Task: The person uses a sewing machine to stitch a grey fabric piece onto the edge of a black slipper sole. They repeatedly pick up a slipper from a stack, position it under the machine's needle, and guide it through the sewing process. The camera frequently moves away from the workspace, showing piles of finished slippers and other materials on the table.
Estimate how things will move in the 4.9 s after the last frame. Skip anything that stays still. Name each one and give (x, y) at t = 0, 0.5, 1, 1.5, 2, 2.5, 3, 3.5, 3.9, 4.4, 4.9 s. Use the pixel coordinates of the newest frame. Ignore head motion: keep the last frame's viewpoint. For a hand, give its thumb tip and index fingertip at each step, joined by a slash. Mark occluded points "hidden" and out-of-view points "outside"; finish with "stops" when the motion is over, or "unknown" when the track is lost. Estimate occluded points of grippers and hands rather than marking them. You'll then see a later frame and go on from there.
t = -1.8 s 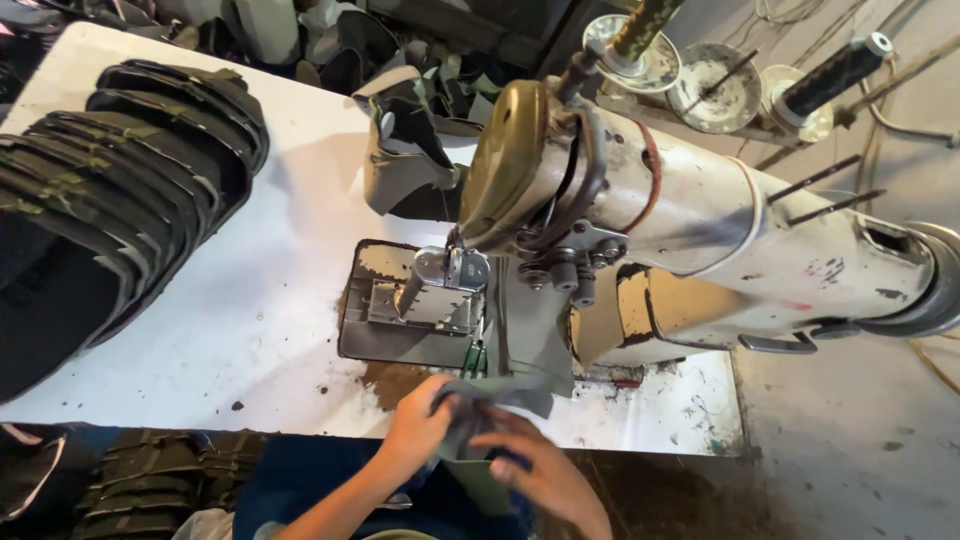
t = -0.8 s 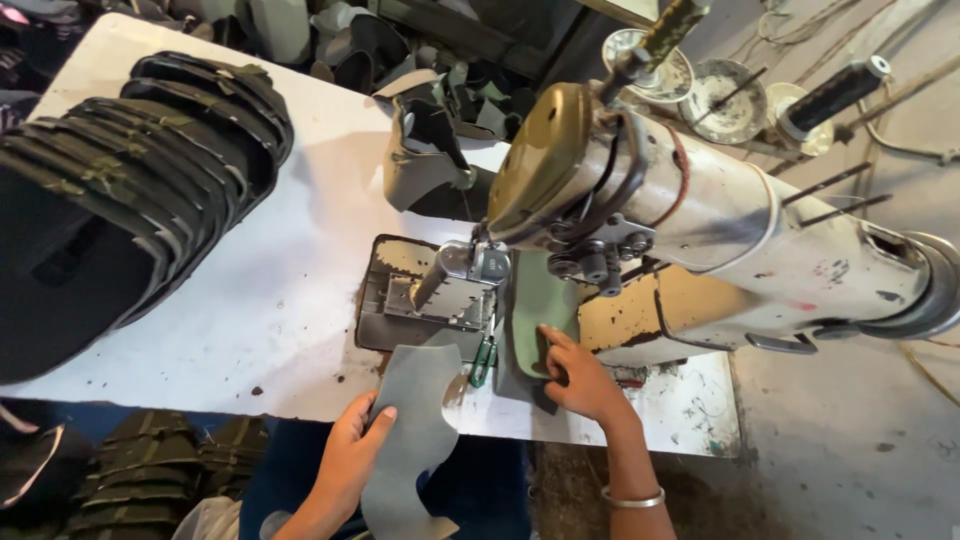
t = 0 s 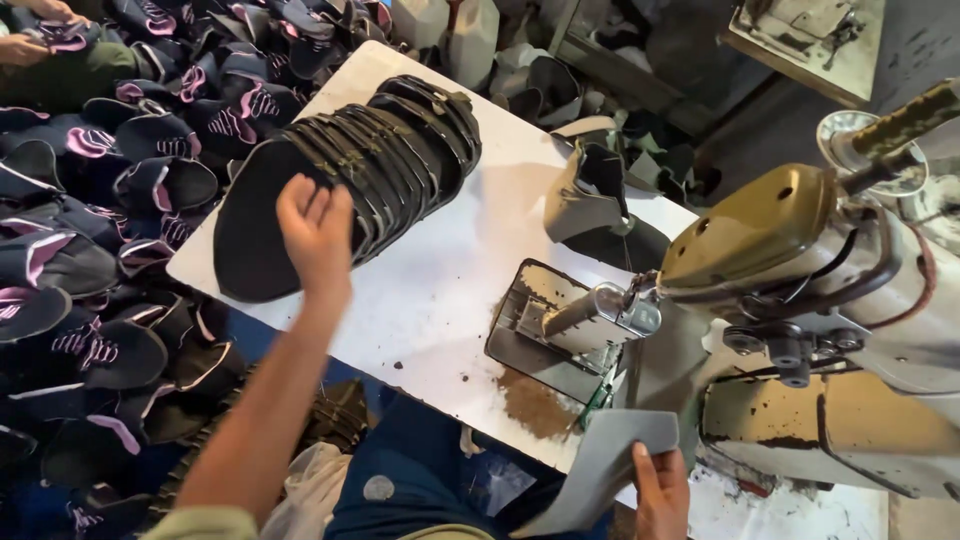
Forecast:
grey fabric lining piece: (603, 465) (583, 485) (524, 496) (524, 504) (530, 514) (547, 498) (533, 512) (527, 514) stops
black slipper upper with green trim: (278, 225) (289, 294) (452, 366) (484, 367) (490, 370) (526, 374) (502, 372) (487, 376) stops
left hand: (344, 194)/(317, 178) (380, 269)/(358, 250) (489, 456)/(488, 442) (486, 470)/(502, 447) (524, 483)/(531, 460) (541, 517)/(552, 458) (530, 506)/(536, 468) (519, 501)/(524, 469) (517, 499)/(525, 469) stops
right hand: (641, 450)/(647, 430) (611, 467)/(612, 452) (556, 471)/(550, 463) (559, 459)/(561, 468) (558, 464)/(565, 472) (578, 468)/(587, 450) (559, 479)/(566, 458) (548, 479)/(548, 461) stops

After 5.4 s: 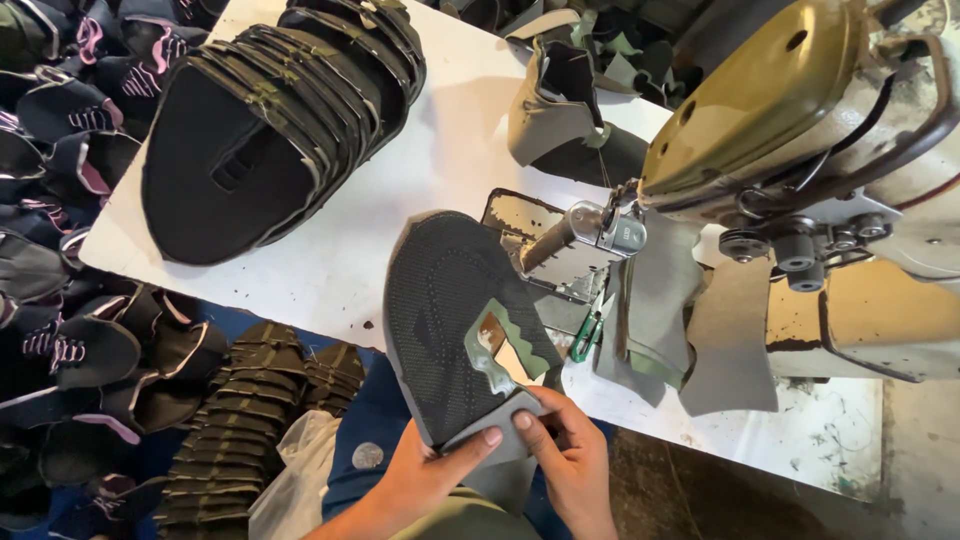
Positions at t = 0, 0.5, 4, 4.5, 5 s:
grey fabric lining piece: (502, 450) (504, 452) (534, 404) (523, 420) (513, 461)
black slipper upper with green trim: (458, 322) (460, 324) (489, 318) (474, 325) (441, 333)
left hand: (491, 437)/(495, 405) (493, 436)/(496, 407) (523, 432)/(518, 397) (508, 434)/(501, 397) (491, 427)/(484, 396)

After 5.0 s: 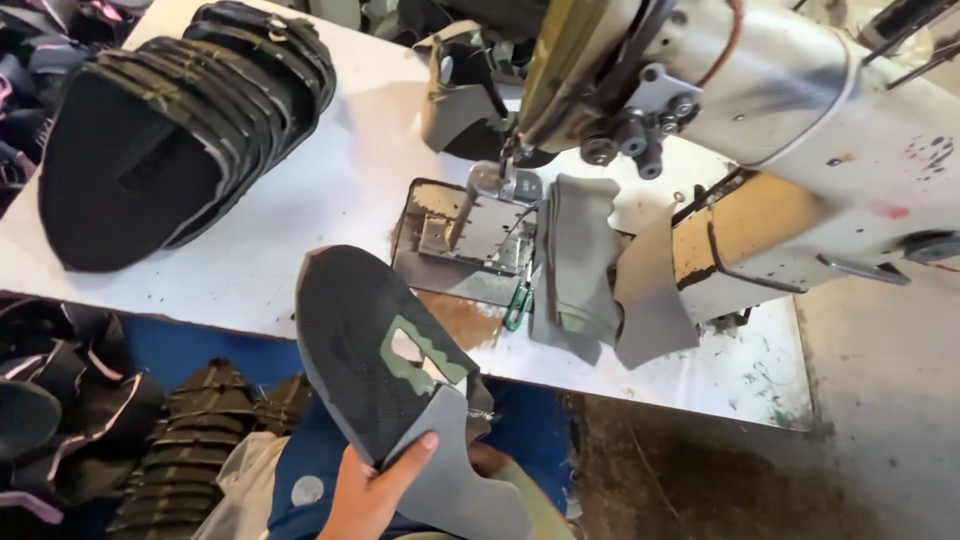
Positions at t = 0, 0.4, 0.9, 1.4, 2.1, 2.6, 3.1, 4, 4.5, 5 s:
grey fabric lining piece: (454, 472) (447, 445) (418, 438) (416, 441) (434, 454) (439, 473) (443, 474) (451, 471) (451, 472) (455, 445)
black slipper upper with green trim: (372, 353) (353, 336) (339, 343) (354, 344) (381, 343) (394, 356) (407, 358) (411, 359) (407, 363) (408, 345)
green and grey fabric piece: (650, 300) (650, 300) (611, 244) (613, 251) (624, 267) (623, 272) (627, 273) (636, 274) (632, 276) (621, 279)
left hand: (429, 440)/(422, 411) (420, 425)/(415, 404) (404, 431)/(397, 405) (406, 427)/(406, 398) (427, 441)/(427, 410) (439, 464)/(441, 428) (443, 466)/(444, 428) (448, 470)/(450, 432) (447, 472)/(447, 431) (448, 451)/(450, 410)
right hand: (485, 477)/(481, 472) (690, 383)/(710, 386) (571, 293)/(584, 286) (580, 311)/(592, 295) (615, 287)/(624, 277) (602, 320)/(616, 313) (608, 327)/(619, 319) (625, 318)/(628, 306) (625, 318)/(620, 298) unknown

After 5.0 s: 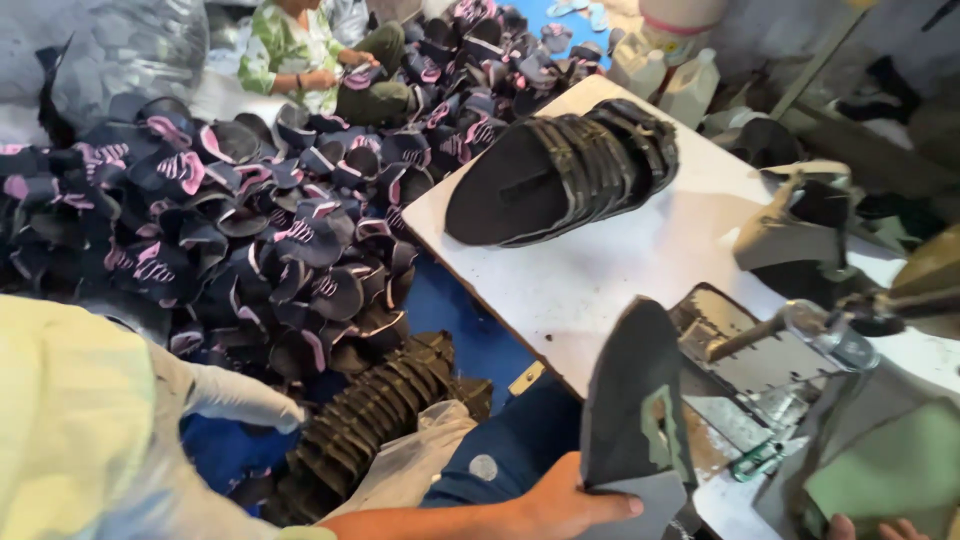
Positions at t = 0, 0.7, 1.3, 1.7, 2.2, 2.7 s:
grey fabric lining piece: (642, 510) (665, 514) (629, 475) (594, 424) (596, 483) (656, 498)
black slipper upper with green trim: (638, 397) (650, 358) (617, 344) (587, 313) (600, 350) (655, 361)
green and grey fabric piece: (878, 473) (855, 451) stops
left hand: (634, 510)/(649, 477) (662, 478)/(657, 446) (631, 444)/(629, 405) (592, 394)/(596, 355) (601, 458)/(611, 421) (672, 472)/(678, 435)

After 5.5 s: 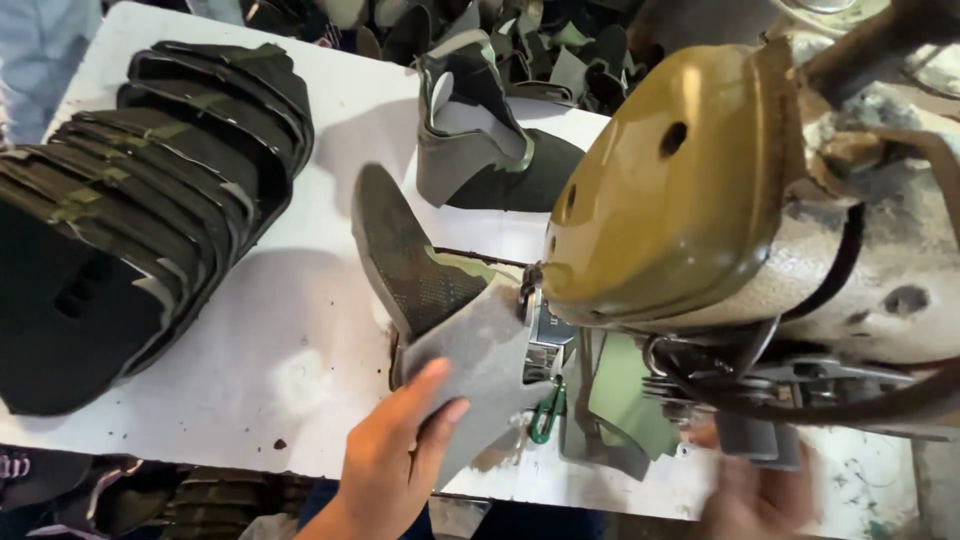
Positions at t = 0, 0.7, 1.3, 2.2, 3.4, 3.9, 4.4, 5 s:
grey fabric lining piece: (477, 368) (486, 404) (475, 380) (456, 321) (454, 288) (446, 322) (452, 299) (476, 363)
black slipper upper with green trim: (408, 262) (407, 296) (418, 253) (418, 276) (460, 362) (418, 311) (380, 265) (412, 400)
left hand: (463, 410)/(434, 361) (459, 483)/(501, 431) (450, 398)/(493, 364) (443, 426)/(411, 396) (438, 369)/(457, 344) (466, 418)/(488, 370) (469, 396)/(499, 336) (528, 441)/(536, 407)
right hand: (688, 430)/(696, 403) (566, 470)/(529, 415) (526, 466)/(497, 419) (522, 414)/(518, 427) (399, 410)/(389, 415) (467, 442)/(453, 439) (460, 422)/(465, 399) (562, 422)/(561, 386)

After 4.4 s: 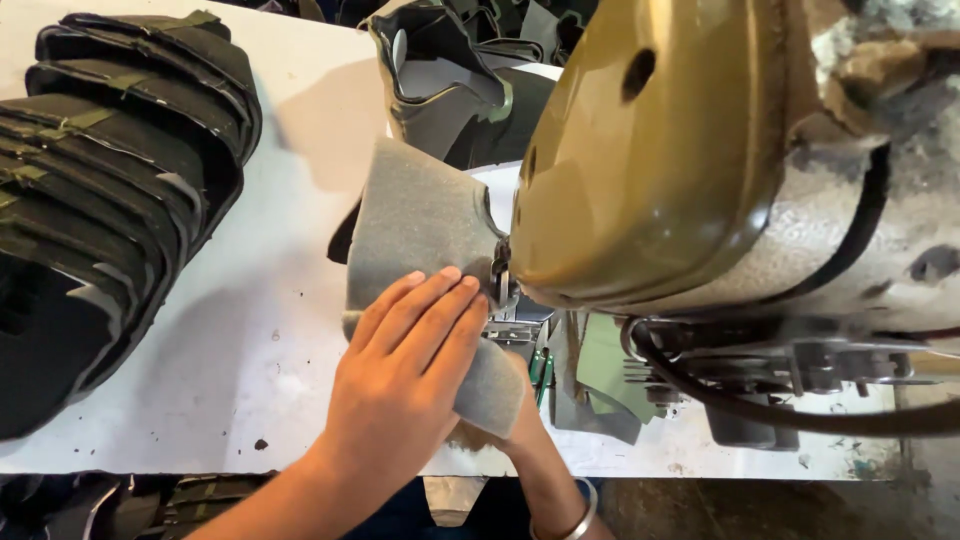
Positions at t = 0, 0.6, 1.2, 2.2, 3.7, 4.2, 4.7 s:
grey fabric lining piece: (427, 270) (459, 335) (459, 269) (439, 212) (406, 229) (406, 213) (429, 144)
black slipper upper with green trim: (345, 240) (394, 379) (377, 279) (340, 273) (442, 359) (398, 357) (461, 186)
left hand: (452, 368)/(477, 302) (518, 409)/(523, 373) (468, 363)/(482, 318) (440, 329)/(462, 306) (468, 330)/(462, 309) (422, 324)/(486, 215) (403, 271)/(365, 228)
right hand: (450, 397)/(453, 374) (555, 387)/(551, 350) (475, 390)/(480, 344) (425, 351)/(400, 329) unknown

